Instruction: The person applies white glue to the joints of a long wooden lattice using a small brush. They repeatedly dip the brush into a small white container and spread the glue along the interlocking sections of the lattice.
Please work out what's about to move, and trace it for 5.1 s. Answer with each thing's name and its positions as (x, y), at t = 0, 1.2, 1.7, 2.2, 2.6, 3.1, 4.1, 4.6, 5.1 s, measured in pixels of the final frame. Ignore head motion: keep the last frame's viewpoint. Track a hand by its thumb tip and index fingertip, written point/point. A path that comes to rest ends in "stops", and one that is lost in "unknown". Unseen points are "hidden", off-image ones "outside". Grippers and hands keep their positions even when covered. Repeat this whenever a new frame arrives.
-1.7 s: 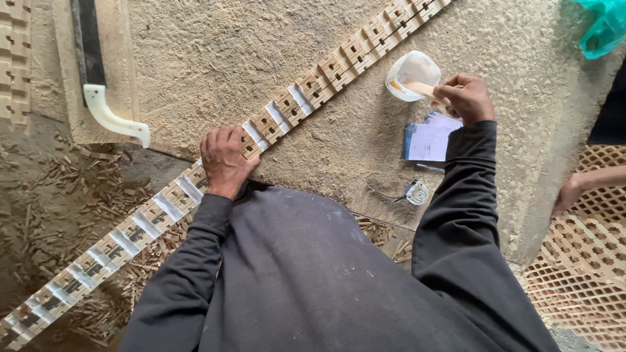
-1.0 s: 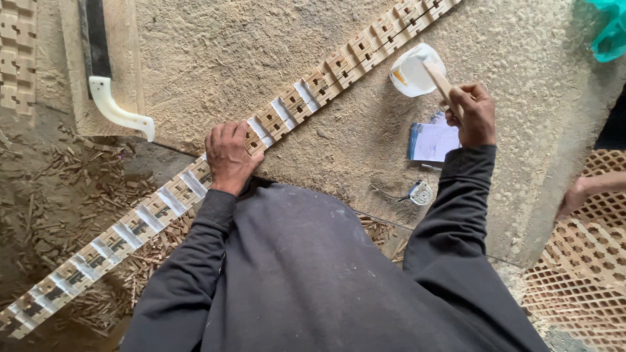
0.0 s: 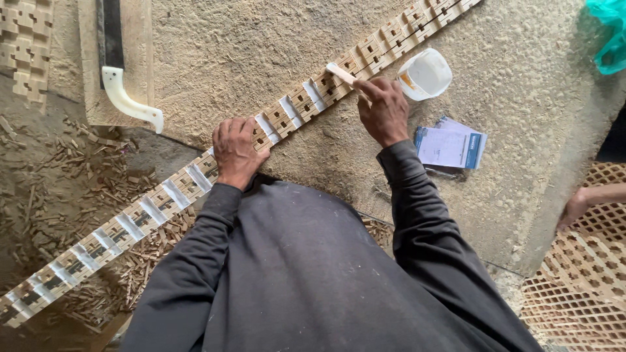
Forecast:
flat wooden glue applicator stick: (352, 81) (359, 90) (349, 75) (356, 92) (359, 105) (372, 116) (467, 116) (469, 75) (467, 101)
small white plastic glue container: (424, 75) (424, 75) (424, 75) (424, 75) (424, 75) (424, 75) (424, 75) (422, 77) (418, 106)
left hand: (264, 150)/(252, 122) (265, 149)/(253, 122) (271, 150)/(251, 121) (266, 148)/(253, 121) (266, 148)/(253, 121) (265, 148)/(252, 120) (277, 152)/(251, 112) (307, 130)/(284, 83) (385, 134)/(389, 63)
right hand: (363, 100)/(357, 88) (371, 114)/(368, 104) (370, 81)/(360, 83) (373, 114)/(368, 104) (366, 130)/(364, 117) (379, 141)/(377, 128) (459, 124)/(461, 115) (446, 83)/(446, 89) (440, 114)/(439, 118)

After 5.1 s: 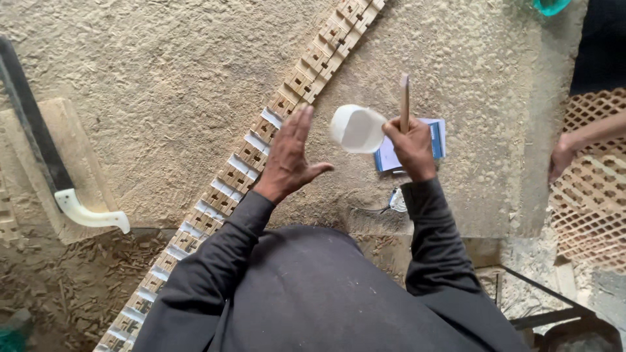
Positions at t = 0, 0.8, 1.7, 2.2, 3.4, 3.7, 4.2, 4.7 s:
flat wooden glue applicator stick: (405, 108) (327, 185) (299, 197) (286, 167) (332, 108) (323, 103) (310, 94) (314, 107)
small white plastic glue container: (358, 129) (282, 185) (278, 176) (257, 145) (203, 91) stops
left hand: (334, 168)/(312, 105) (289, 210)/(270, 161) (286, 195)/(264, 151) (273, 168)/(230, 127) (285, 147)/(261, 122) (285, 143)/(268, 127) (286, 141)/(271, 130) (287, 141)/(275, 135)
right hand: (384, 127)/(385, 131) (355, 200)/(333, 181) (308, 195)/(306, 202) (307, 172)/(297, 165) (345, 110)/(336, 102) (339, 109)/(333, 99) (322, 104)/(315, 97) (333, 131)/(328, 122)

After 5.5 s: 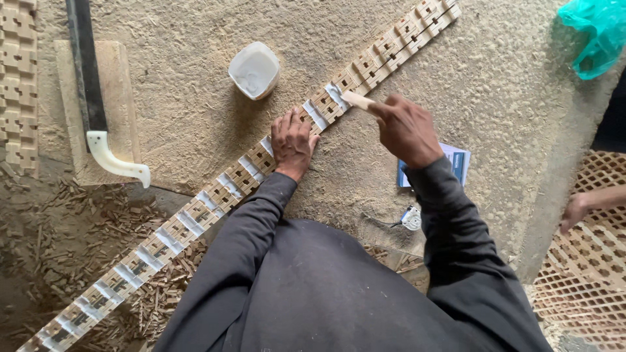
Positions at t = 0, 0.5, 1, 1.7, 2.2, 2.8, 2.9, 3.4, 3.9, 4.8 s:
flat wooden glue applicator stick: (364, 103) (345, 91) (360, 115) (367, 74) (367, 88) (376, 104) (377, 105) (379, 84) (271, 71) (276, 75)
right hand: (381, 124)/(373, 118) (361, 111)/(353, 104) (376, 135)/(367, 125) (380, 88)/(373, 80) (382, 113)/(377, 100) (388, 125)/(382, 112) (389, 128)/(384, 113) (388, 111)/(389, 94) (273, 61)/(279, 67) (285, 63)/(284, 76)

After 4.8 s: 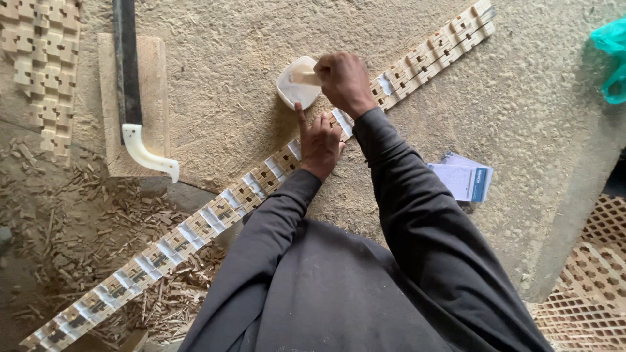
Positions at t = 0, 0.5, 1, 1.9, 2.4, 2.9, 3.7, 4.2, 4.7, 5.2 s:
flat wooden glue applicator stick: (311, 78) (373, 104) (411, 105) (412, 117) (400, 84) (408, 104) (426, 72) (421, 79) (424, 99) (419, 75)
right hand: (322, 67)/(319, 80) (391, 116)/(382, 101) (425, 122)/(420, 108) (421, 139)/(418, 131) (414, 98)/(407, 94) (417, 127)/(414, 115) (436, 92)/(432, 85) (433, 101)/(429, 92) (436, 122)/(430, 110) (434, 101)/(429, 88)

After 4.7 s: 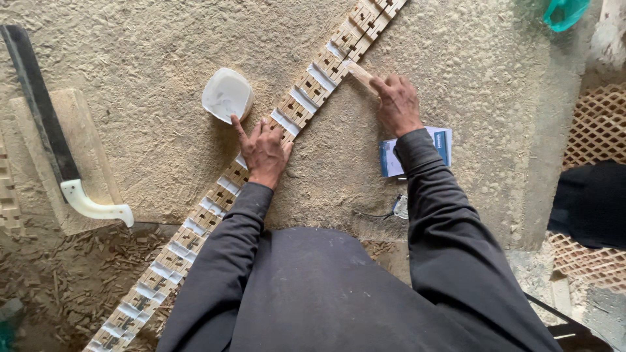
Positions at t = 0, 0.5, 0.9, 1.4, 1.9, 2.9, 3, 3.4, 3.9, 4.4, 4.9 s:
flat wooden glue applicator stick: (366, 78) (334, 62) (243, 89) (237, 97) (252, 98) (350, 58) (353, 64) (365, 79) (352, 48) (351, 54) (363, 73)
right hand: (385, 98)/(374, 88) (357, 84)/(348, 72) (250, 79)/(256, 94) (237, 91)/(238, 95) (274, 102)/(266, 95) (365, 71)/(362, 70) (368, 78)/(366, 76) (382, 100)/(376, 88) (372, 53)/(367, 56) (372, 55)/(368, 61) (379, 83)/(373, 79)

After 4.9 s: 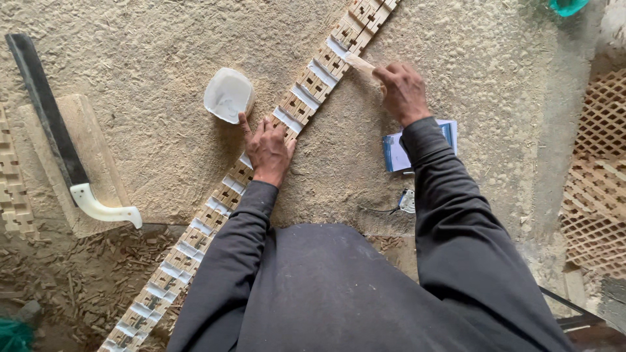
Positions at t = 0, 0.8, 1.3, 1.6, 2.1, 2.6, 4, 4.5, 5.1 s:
flat wooden glue applicator stick: (366, 68) (279, 78) (243, 95) (238, 104) (327, 72) (375, 27) (386, 30) (363, 22) (381, 49)
right hand: (383, 78)/(376, 74) (301, 79)/(291, 74) (246, 90)/(256, 97) (239, 100)/(240, 98) (349, 82)/(340, 72) (384, 37)/(380, 31) (408, 41)/(402, 39) (383, 27)/(384, 27) (404, 58)/(390, 53)

